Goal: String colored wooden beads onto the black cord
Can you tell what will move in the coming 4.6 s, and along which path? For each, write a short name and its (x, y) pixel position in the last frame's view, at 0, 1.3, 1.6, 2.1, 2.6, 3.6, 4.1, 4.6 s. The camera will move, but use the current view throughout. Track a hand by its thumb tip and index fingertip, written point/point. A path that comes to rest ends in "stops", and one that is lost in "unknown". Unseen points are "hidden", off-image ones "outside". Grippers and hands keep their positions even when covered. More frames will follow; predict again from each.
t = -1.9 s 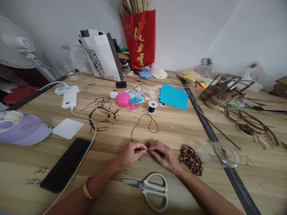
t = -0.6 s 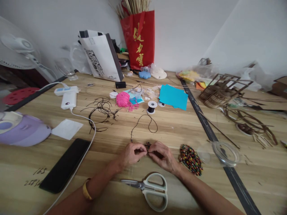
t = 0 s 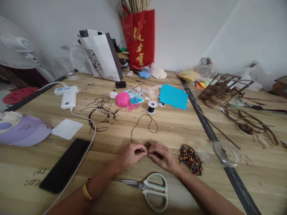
left hand: (146, 153)/(147, 154) (146, 152)/(149, 150) (143, 144)/(146, 144) (148, 156)/(149, 151) (145, 153)/(146, 154) (145, 148)/(146, 147) (144, 149)/(146, 150) (145, 150)/(147, 152)

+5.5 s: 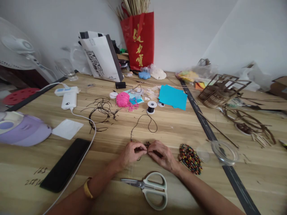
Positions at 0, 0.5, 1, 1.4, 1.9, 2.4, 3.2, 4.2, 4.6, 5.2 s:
left hand: (146, 152)/(147, 152) (146, 152)/(148, 153) (146, 153)/(147, 153) (146, 153)/(147, 153) (145, 153)/(146, 154) (146, 149)/(148, 151) (147, 155)/(147, 156) (141, 141)/(140, 141) (147, 157)/(148, 159) (145, 150)/(147, 150)

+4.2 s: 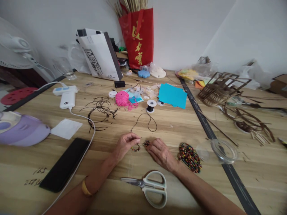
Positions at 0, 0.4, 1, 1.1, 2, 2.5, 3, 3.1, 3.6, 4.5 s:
black cord with strung beads: (131, 133) (131, 139) stops
left hand: (140, 140)/(139, 140) (147, 156)/(148, 158) (145, 149)/(147, 149) (145, 149)/(147, 150) (146, 150)/(147, 152) (147, 151)/(147, 152) (146, 151)/(149, 151) (146, 151)/(148, 150) (146, 151)/(146, 153) (146, 152)/(148, 150)

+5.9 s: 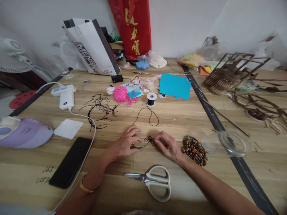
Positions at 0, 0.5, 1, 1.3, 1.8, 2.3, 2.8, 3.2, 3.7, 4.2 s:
black cord with strung beads: (133, 139) (132, 137) (132, 136) (133, 132) stops
left hand: (138, 149)/(142, 145) (131, 148)/(136, 134) (135, 139)/(138, 134) (147, 150)/(150, 144) (149, 149)/(151, 146) (146, 145)/(147, 147) (144, 142)/(145, 144) stops
right hand: (156, 141)/(155, 143) (156, 142)/(156, 144) (155, 142)/(155, 144) (155, 143)/(155, 145) (152, 148)/(151, 148) (158, 139)/(155, 138) (162, 137)/(159, 140) (160, 136)/(157, 137) (159, 136)/(156, 136) (161, 145)/(159, 147)

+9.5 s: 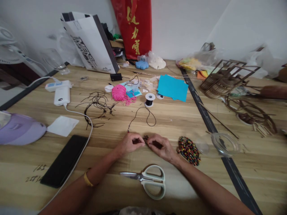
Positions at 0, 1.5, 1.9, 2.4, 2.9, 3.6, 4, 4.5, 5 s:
right hand: (149, 145)/(148, 145) (148, 145)/(147, 146) (148, 146)/(147, 147) (148, 147)/(147, 147) (148, 146)/(147, 147) (149, 147)/(146, 147) (150, 146)/(146, 146) (149, 147)/(146, 147) (154, 140)/(152, 140)

